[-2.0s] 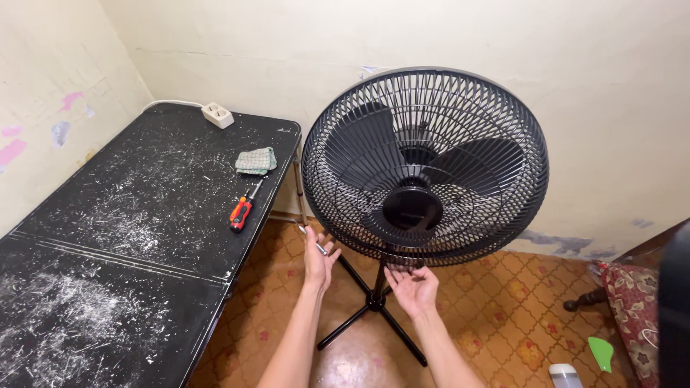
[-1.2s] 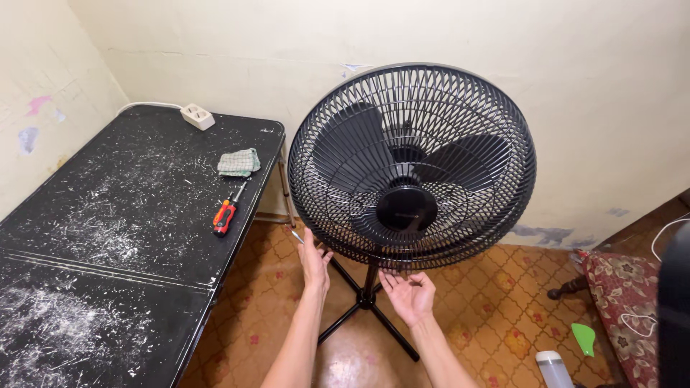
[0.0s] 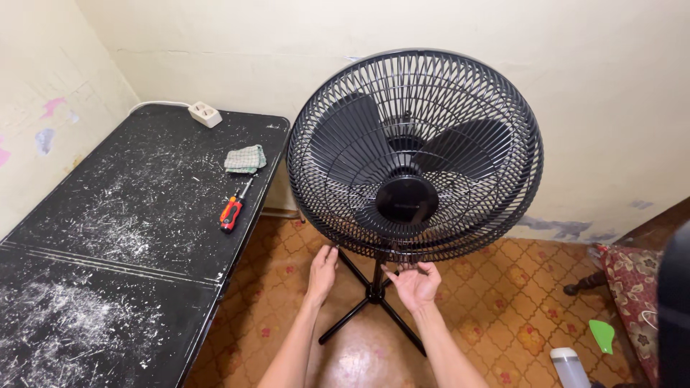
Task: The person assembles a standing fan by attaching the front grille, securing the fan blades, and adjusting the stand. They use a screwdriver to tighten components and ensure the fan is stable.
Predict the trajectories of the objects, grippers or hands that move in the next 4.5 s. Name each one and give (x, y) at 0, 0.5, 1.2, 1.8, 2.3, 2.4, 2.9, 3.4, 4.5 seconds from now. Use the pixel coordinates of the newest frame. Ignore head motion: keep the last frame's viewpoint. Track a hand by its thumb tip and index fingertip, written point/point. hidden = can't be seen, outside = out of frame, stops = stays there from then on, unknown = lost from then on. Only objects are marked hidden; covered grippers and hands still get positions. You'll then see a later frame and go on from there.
black front fan grille: (413, 166) (409, 166) (406, 168) (409, 172) (416, 177) (415, 177) (415, 169) (419, 170) (415, 181)
black standing fan with blades and rear guard: (405, 162) (402, 164) (400, 165) (401, 171) (410, 175) (409, 175) (407, 167) (411, 167) (411, 177)
left hand: (335, 249)/(338, 255) (333, 253)/(338, 258) (342, 254)/(346, 258) (316, 239)/(320, 245) (314, 230)/(319, 235) (306, 226)/(311, 238) (283, 184)/(285, 187) (292, 172)/(286, 187) (292, 175)/(288, 197)
right hand: (421, 261)/(411, 251) (421, 261)/(410, 249) (420, 259)/(409, 247) (420, 258)/(407, 247) (425, 260)/(408, 244) (425, 262)/(409, 246) (424, 264)/(411, 248) (420, 262)/(415, 259) (528, 123)/(530, 112)

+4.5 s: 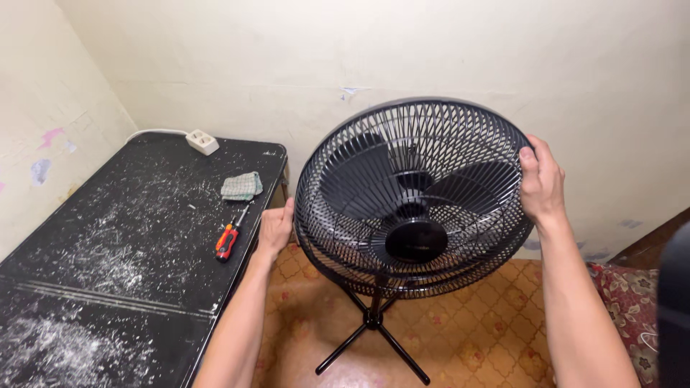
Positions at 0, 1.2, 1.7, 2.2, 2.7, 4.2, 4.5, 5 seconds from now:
black front fan grille: (415, 205) (415, 201) (413, 194) (415, 197) (422, 201) (437, 213) (447, 214) (453, 217)
black standing fan with blades and rear guard: (411, 200) (410, 197) (407, 188) (408, 191) (411, 196) (411, 212) (420, 209) (426, 211)
left hand: (292, 199)/(288, 219) (294, 181)/(293, 204) (296, 158)/(294, 178) (299, 165)/(299, 156) (303, 176)/(301, 180) (218, 241)/(213, 233) (221, 237)/(218, 233) (225, 234)/(222, 233)
right hand: (526, 149)/(527, 137) (530, 157)/(531, 143) (524, 156)/(530, 141) (523, 160)/(528, 145) (537, 161)/(537, 142) (553, 186)/(545, 170) (553, 197)/(539, 189) (558, 202)/(543, 196)

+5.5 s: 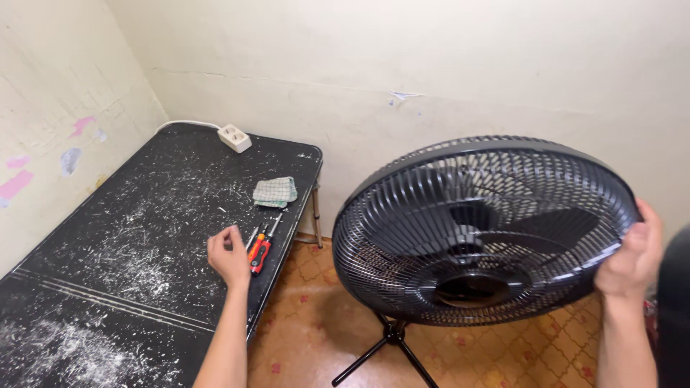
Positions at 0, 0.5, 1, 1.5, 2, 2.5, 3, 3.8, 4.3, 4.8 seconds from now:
black front fan grille: (481, 241) (459, 241) (452, 245) (463, 252) (455, 259) (465, 261) (463, 237) (468, 243) (457, 241) (273, 234)
black standing fan with blades and rear guard: (468, 239) (455, 243) (448, 230) (452, 241) stops
left hand: (235, 228)/(234, 228) (315, 258)/(322, 234) (313, 263)/(319, 241) (336, 273)/(319, 249) (333, 291)/(311, 254) (317, 285)/(302, 252) (311, 257)/(316, 244) (312, 256)/(322, 247) (287, 262)/(285, 230) (70, 351)/(98, 304)
right hand: (639, 230)/(634, 204) (614, 272)/(617, 244) (601, 275)/(591, 266) (639, 275)/(599, 264) (613, 294)/(598, 263) (623, 317)/(639, 271) (614, 296)/(636, 250) (611, 298)/(637, 254) (613, 299)/(639, 254) (434, 277)/(457, 214)

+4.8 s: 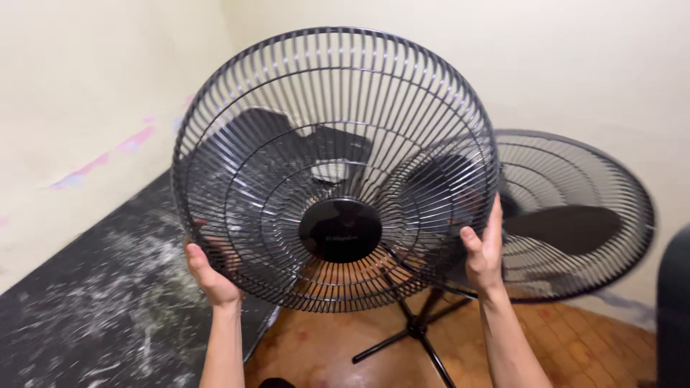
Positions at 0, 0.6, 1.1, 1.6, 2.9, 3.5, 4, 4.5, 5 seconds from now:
black front fan grille: (337, 181) (180, 184) (191, 140) (190, 125) (186, 118) (206, 134) (224, 158) (237, 162) (237, 160)
left hand: (185, 245)/(203, 220) (91, 294)/(73, 276) (165, 224)/(122, 228) (164, 197)/(134, 197) (190, 191)/(165, 203) (216, 193)/(200, 206) (228, 204)/(210, 229) (239, 210)/(238, 238) (244, 219)/(223, 214)
right hand: (464, 229)/(489, 184) (304, 189)/(314, 152) (284, 140)/(299, 125) (273, 140)/(288, 132) (242, 187)/(265, 167) (261, 188)/(286, 175) (267, 200)/(299, 179) (275, 197)/(307, 177) (275, 197)/(305, 177)

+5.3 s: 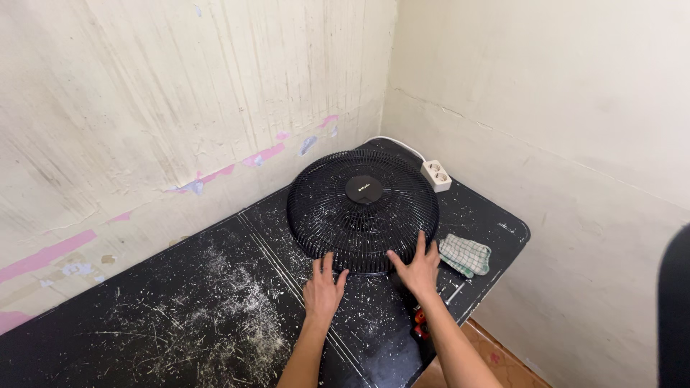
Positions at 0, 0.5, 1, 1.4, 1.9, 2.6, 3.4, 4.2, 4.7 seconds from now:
left hand: (345, 270)/(326, 254) (339, 270)/(324, 249) (356, 262)/(356, 255) (505, 330)/(515, 308) (491, 327)/(489, 310) (491, 327)/(522, 325) (493, 344)/(519, 347) outside outside
right hand: (389, 253)/(423, 232) (371, 263)/(398, 232) (409, 297)/(421, 271) outside outside outside outside outside outside

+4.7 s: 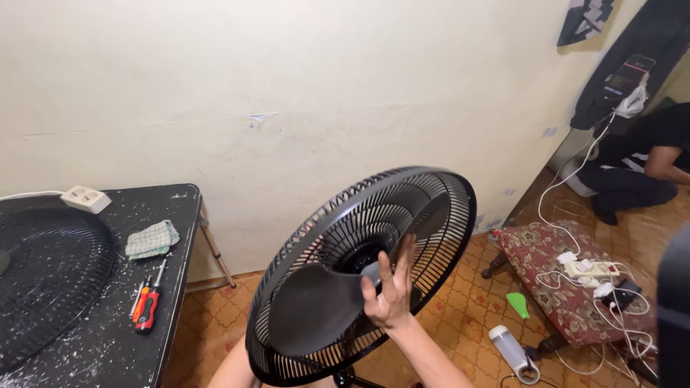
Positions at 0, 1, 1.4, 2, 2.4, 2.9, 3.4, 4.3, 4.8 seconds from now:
black standing fan with blades and rear guard: (364, 275) (346, 264) (331, 240) (338, 237) (340, 232) (338, 228) (339, 232) (341, 246) (335, 226)
left hand: (290, 276)/(308, 273) (264, 290)/(284, 277) (259, 311)/(275, 292) (222, 273)/(232, 265) (226, 268)/(234, 261) (222, 255)/(233, 249) (223, 241)/(234, 236) (226, 255)/(236, 257) (217, 233)/(229, 231)
right hand: (365, 276)/(382, 250) (440, 221)/(476, 201) (431, 232)/(431, 229) (431, 224)/(431, 219) (432, 220)/(433, 213) (433, 223)/(433, 215) (431, 228)/(429, 227) (433, 241)/(432, 248) (433, 224)/(430, 221)

